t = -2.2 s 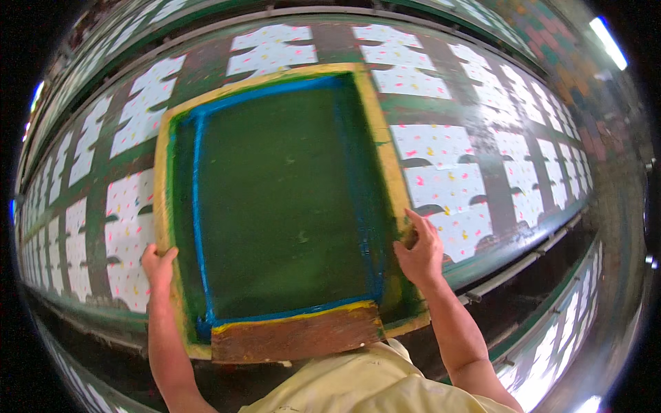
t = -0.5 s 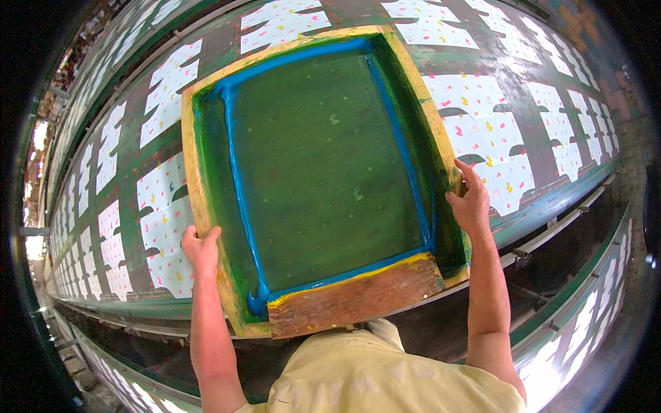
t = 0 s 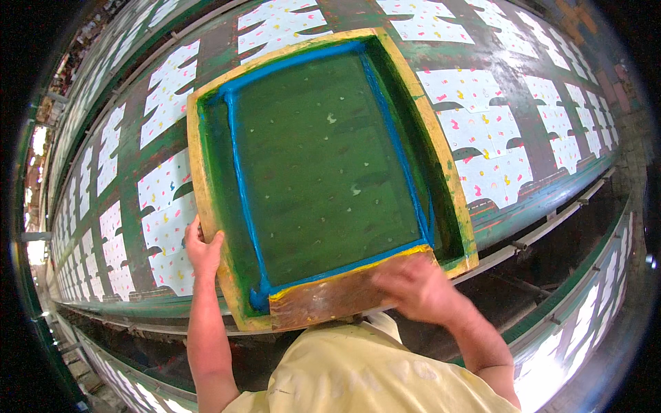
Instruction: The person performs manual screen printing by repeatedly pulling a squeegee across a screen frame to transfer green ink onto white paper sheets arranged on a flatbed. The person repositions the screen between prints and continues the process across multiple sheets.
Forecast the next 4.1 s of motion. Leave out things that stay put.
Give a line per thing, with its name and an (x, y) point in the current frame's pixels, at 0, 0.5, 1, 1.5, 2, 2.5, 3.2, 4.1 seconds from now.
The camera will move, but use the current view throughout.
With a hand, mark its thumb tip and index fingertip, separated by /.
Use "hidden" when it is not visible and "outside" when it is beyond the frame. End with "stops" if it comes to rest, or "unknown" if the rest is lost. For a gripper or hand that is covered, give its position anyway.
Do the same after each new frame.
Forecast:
wooden screen printing frame with green mesh: (325, 170) (319, 176) (311, 179) (310, 175) (303, 161) (309, 169) (320, 178) (323, 166)
wooden squeegee: (351, 291) (351, 279) (357, 286) (317, 150) (298, 62) (305, 96) (354, 271) (350, 284)
left hand: (219, 233)/(203, 217) (230, 228)/(209, 207) (232, 226)/(209, 207) (227, 231)/(212, 217) (226, 237)/(212, 223) (225, 233)/(210, 219) (225, 217)/(207, 207) (215, 215)/(204, 227)
right hand: (394, 294)/(383, 274) (358, 287)/(338, 273) (366, 293)/(345, 277) (327, 156)/(306, 145) (302, 65)/(289, 60) (307, 96)/(300, 94) (353, 276)/(338, 266) (444, 210)/(453, 182)

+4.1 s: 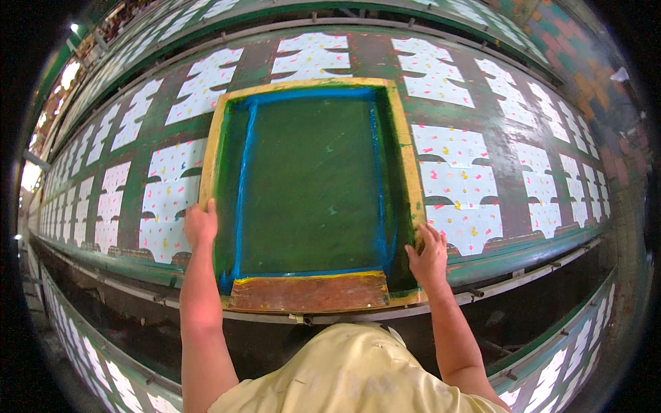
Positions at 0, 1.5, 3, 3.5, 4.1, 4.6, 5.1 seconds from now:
wooden screen printing frame with green mesh: (312, 186) (442, 181) (446, 190) (451, 190) (447, 186) (443, 177) (445, 185)
wooden squeegee: (310, 292) (457, 282) (475, 267) (476, 272) (460, 160) (446, 101) (452, 125)
left hand: (212, 202)/(198, 209) (339, 207)/(325, 207) (367, 211)/(347, 189) (374, 207)/(353, 186) (368, 219)/(352, 197) (368, 225)/(358, 204) (367, 220)/(357, 202)
right hand: (409, 247)/(421, 223) (512, 225)/(518, 205) (480, 278)/(470, 265) (482, 280)/(472, 265) (465, 166)/(453, 155) (448, 107)/(438, 97) (455, 127)/(448, 124)

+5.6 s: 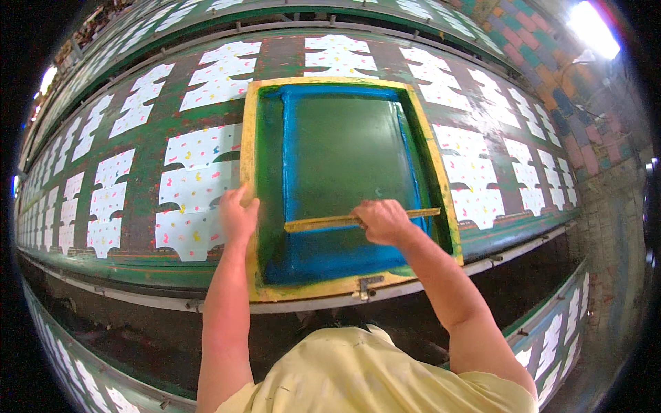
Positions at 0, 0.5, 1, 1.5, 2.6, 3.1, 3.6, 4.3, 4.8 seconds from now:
wooden screen printing frame with green mesh: (346, 181) (348, 176) (358, 174) (349, 175) (448, 172) (464, 175) (450, 180) (463, 181) (459, 177)
wooden squeegee: (364, 220) (363, 265) (359, 269) (359, 276) (468, 254) (482, 250) (491, 243) stops
left hand: (255, 202)/(245, 186) (249, 198)/(240, 184) (242, 194)/(225, 202) (246, 205)/(230, 207) (366, 198)/(354, 197) (396, 196)/(386, 195) (397, 198)/(383, 192) (406, 197)/(388, 176) (406, 201)/(389, 180)
right hand: (368, 224)/(359, 217) (353, 291)/(354, 263) (440, 236)/(450, 216) (438, 224)/(447, 209) (504, 212)/(507, 201) (512, 213)/(515, 202) (511, 241)/(510, 222) (497, 244)/(487, 236) (494, 250)/(486, 238)

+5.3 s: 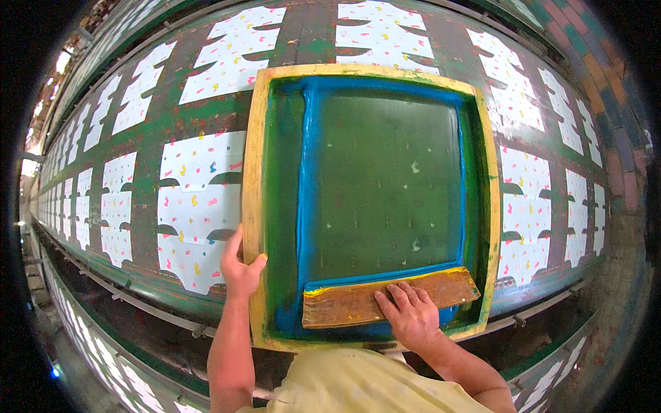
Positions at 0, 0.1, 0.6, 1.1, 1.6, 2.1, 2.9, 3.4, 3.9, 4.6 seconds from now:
wooden screen printing frame with green mesh: (372, 201) (371, 198) (372, 197) (368, 195) (372, 208) (379, 218) (379, 197) (388, 208) (393, 207) (498, 208)
wooden squeegee: (393, 298) (392, 288) (388, 201) (395, 88) (394, 142) (390, 292) (383, 332) (375, 324) (379, 328) (485, 309)
left hand: (261, 256)/(243, 226) (261, 257)/(242, 228) (259, 260)/(239, 231) (260, 259)/(242, 233) (262, 250)/(243, 226) (267, 233)/(247, 208) (253, 226)/(234, 212) (253, 227)/(237, 232) (248, 235)/(238, 230) (379, 233)/(365, 227)
right hand: (389, 311)/(380, 291) (390, 300)/(380, 280) (399, 208)/(383, 192) (400, 95)/(388, 84) (400, 146)/(393, 138) (393, 298)/(381, 285) (429, 326)/(436, 312) (471, 266)/(492, 241) (483, 268)/(498, 243) (545, 253)/(554, 235)

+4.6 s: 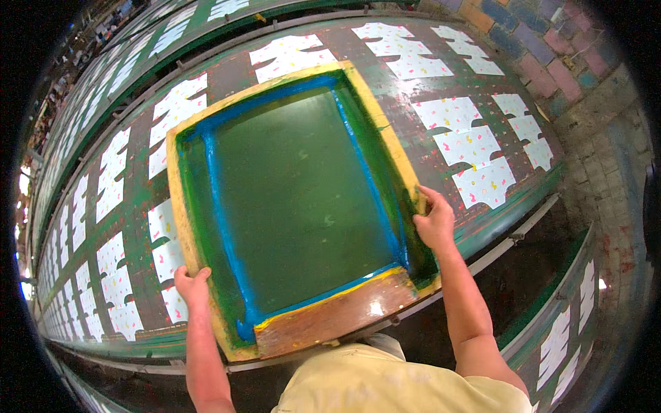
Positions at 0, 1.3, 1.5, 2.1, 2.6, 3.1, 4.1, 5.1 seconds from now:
wooden screen printing frame with green mesh: (294, 204) (336, 202) (337, 198) (336, 202) (332, 197) (327, 192) (315, 198) (331, 203)
wooden squeegee: (337, 315) (384, 298) (382, 288) (388, 298) (375, 266) (340, 196) (312, 110) (372, 293)
left hand: (205, 271)/(194, 269) (241, 244)/(219, 228) (246, 236)/(227, 221) (247, 237)/(227, 220) (242, 252)/(221, 231) (244, 256)/(223, 237) (248, 246)/(231, 232) (247, 227)/(238, 219)
right hand: (419, 217)/(420, 189) (408, 306)/(387, 295) (389, 295)/(368, 286) (397, 308)/(379, 295) (373, 279)/(359, 264) (345, 203)/(330, 193) (320, 110)/(306, 106) (379, 310)/(368, 289)

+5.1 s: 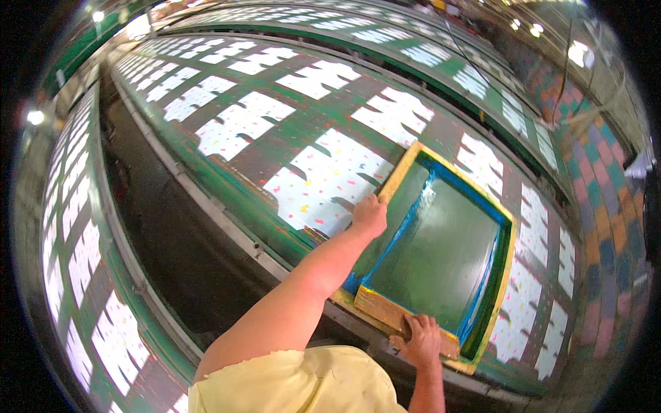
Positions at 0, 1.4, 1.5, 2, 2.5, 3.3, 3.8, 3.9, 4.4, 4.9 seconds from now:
wooden screen printing frame with green mesh: (434, 256) (437, 262) (442, 263) (490, 290) (508, 310) (490, 310) (502, 312) (505, 313) (506, 314) (502, 308)
wooden squeegee: (406, 322) (388, 333) (392, 332) (454, 356) (484, 376) (461, 382) (495, 369) (497, 367) (494, 373) (519, 302)
left hand: (379, 212)/(379, 203) (341, 213)/(333, 203) (342, 211)/(336, 205) (410, 243)/(404, 238) (455, 287)/(449, 281) (453, 295)/(450, 280) (455, 298)/(456, 275) (459, 298)/(459, 275) (461, 301)/(462, 277) (455, 305)/(460, 283)
right hand: (395, 338)/(408, 317) (475, 325)/(486, 321) (481, 323)/(492, 320) (516, 339)/(524, 334) (525, 359)/(531, 354) (521, 368)/(532, 355) (496, 379)/(496, 365) (498, 375)/(497, 362) (495, 381)/(496, 368) (521, 308)/(520, 298)

